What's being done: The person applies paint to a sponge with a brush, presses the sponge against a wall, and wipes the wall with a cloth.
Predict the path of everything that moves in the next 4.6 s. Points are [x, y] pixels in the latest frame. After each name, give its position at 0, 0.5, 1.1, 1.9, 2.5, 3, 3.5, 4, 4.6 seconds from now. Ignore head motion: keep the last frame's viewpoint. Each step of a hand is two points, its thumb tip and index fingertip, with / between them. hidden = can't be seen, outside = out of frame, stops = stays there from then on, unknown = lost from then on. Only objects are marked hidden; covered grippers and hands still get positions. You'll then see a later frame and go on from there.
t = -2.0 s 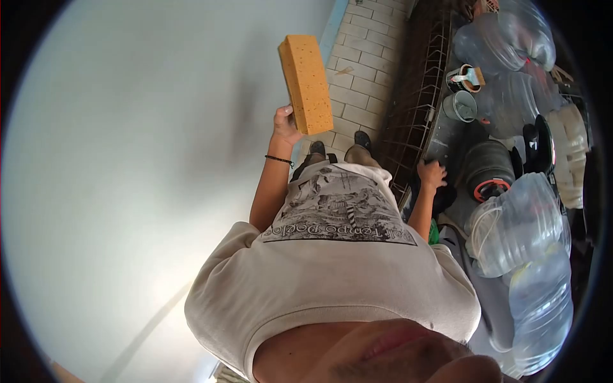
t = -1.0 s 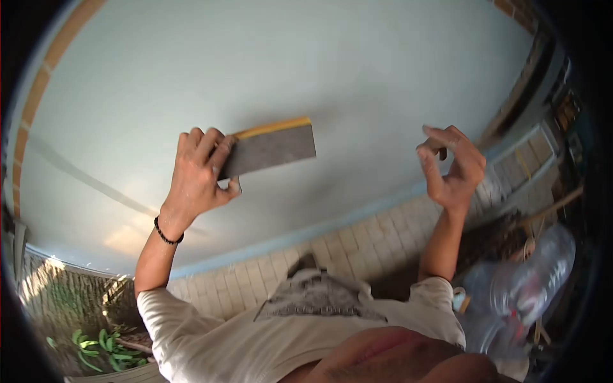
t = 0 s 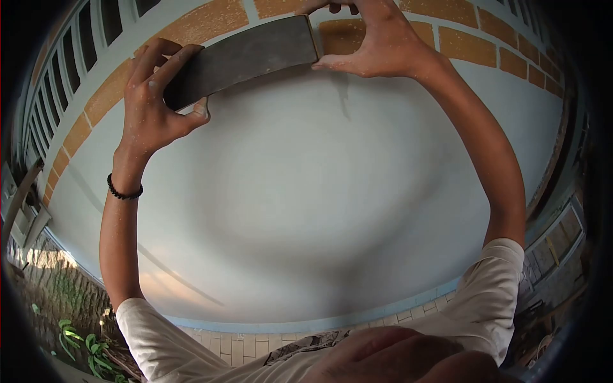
orange sponge block with grey backing: [241, 57] [249, 56] [242, 58] [243, 61] [224, 69] [222, 63] [218, 62] [220, 64] [227, 67]
left hand: [193, 102]/[199, 53] [194, 98]/[202, 50] [195, 100]/[203, 52] [196, 99]/[207, 54] [195, 101]/[200, 56] [212, 150]/[204, 137] [249, 101]/[248, 55] [239, 86]/[229, 44] [224, 78]/[234, 57]
right hand: [326, 62]/outside [321, 56]/outside [317, 54]/outside [314, 65]/[274, 7] [276, 74]/[253, 57] [274, 72]/[244, 59] [279, 68]/[261, 56] [276, 66]/[245, 55] [277, 67]/[246, 54]

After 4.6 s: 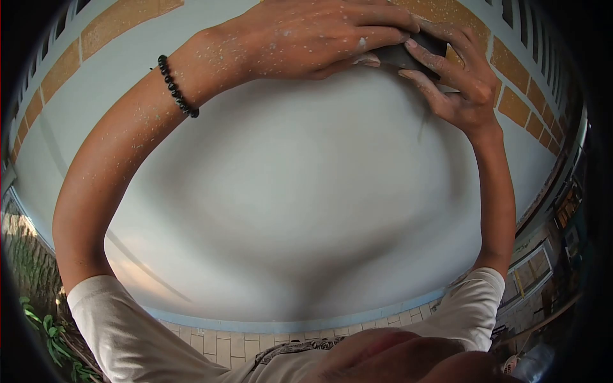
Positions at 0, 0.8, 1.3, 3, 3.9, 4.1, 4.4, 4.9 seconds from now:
orange sponge block with grey backing: [369, 38] [378, 48] [386, 63] [340, 45] [346, 51] [347, 53] [350, 55] [345, 41]
left hand: [381, 53]/[398, 35] [374, 64]/[398, 40] [370, 60]/[391, 42] [292, 48]/[315, 34] unknown
right hand: [412, 71]/[406, 41] [418, 79]/[407, 48] [421, 79]/[409, 44] [425, 64]/[400, 40] unknown

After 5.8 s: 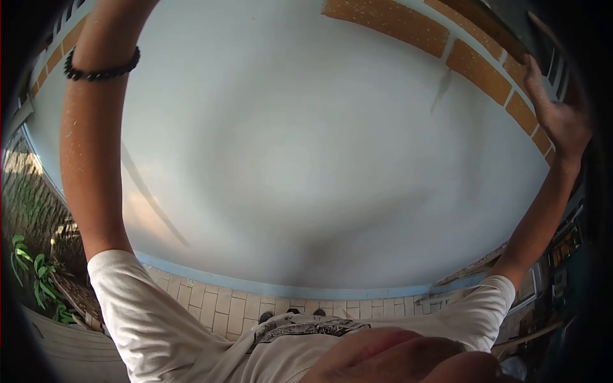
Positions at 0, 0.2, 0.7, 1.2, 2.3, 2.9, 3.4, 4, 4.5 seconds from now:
orange sponge block with grey backing: [398, 9] [397, 6] outside outside outside outside stops

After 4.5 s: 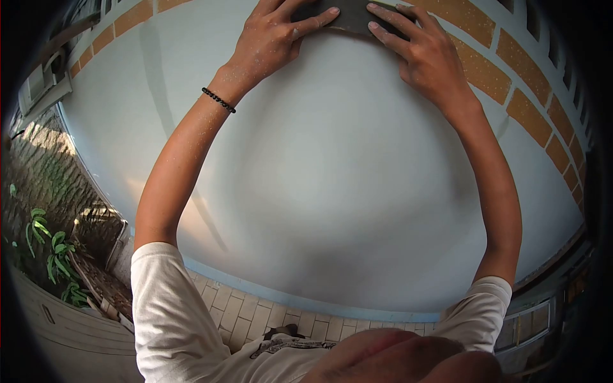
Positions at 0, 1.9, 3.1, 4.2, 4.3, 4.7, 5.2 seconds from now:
orange sponge block with grey backing: [347, 15] hidden [318, 14] [310, 10] [313, 9] [308, 10] [330, 19]
left hand: [302, 26]/[335, 13] [292, 31]/[310, 23] [297, 48]/[302, 13] [312, 58]/[308, 20] [315, 58]/[311, 19] [307, 58]/[302, 16] [305, 58]/[307, 12]
right hand: [396, 47]/[378, 29] [360, 41]/[346, 27] [381, 34]/[358, 14] [370, 28]/[344, 13] [371, 28]/[346, 12] [365, 28]/[343, 13] [380, 40]/[359, 22]

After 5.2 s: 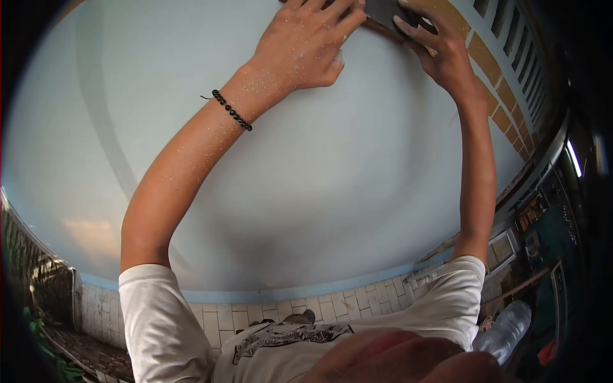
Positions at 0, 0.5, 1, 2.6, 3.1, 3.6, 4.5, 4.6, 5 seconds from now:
orange sponge block with grey backing: [372, 11] [375, 22] [361, 6] [370, 13] [399, 32] [436, 62] [289, 254] [300, 250] [385, 267]
left hand: [339, 47]/outside [328, 45]/[351, 3] [334, 51]/[352, 3] [337, 0]/outside unknown
right hand: [407, 42]/[397, 22] [407, 42]/[400, 21] [401, 30]/[388, 5] [407, 40]/[408, 8] unknown

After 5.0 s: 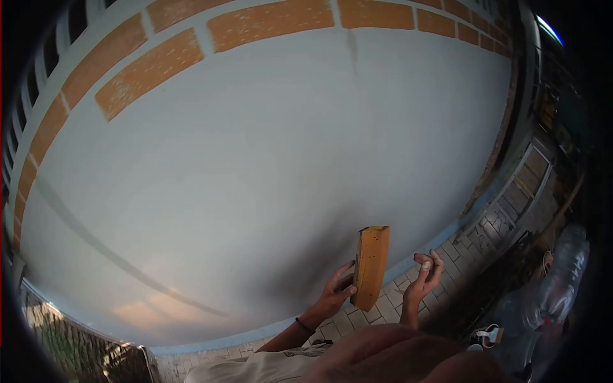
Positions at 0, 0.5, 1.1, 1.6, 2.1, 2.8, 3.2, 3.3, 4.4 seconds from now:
orange sponge block with grey backing: [370, 267] [444, 247] [486, 236] [495, 187] [492, 158] [485, 197] [476, 218] [465, 228] [353, 344]
left hand: [355, 288]/[353, 264] [428, 255]/[436, 247] [474, 240]/[481, 240] [484, 190]/[492, 194] [490, 166]/[485, 161] [493, 208]/[484, 193] [483, 228]/[475, 212] [474, 238]/[465, 223] [369, 350]/[357, 334]
right hand: [428, 262]/[430, 252] [499, 260]/[495, 259] [516, 254]/[525, 253] [527, 186]/[529, 185] [509, 140]/[500, 138] [492, 164]/[489, 160] [484, 168]/[482, 172] [479, 171]/[476, 180] [358, 271]/[353, 277]

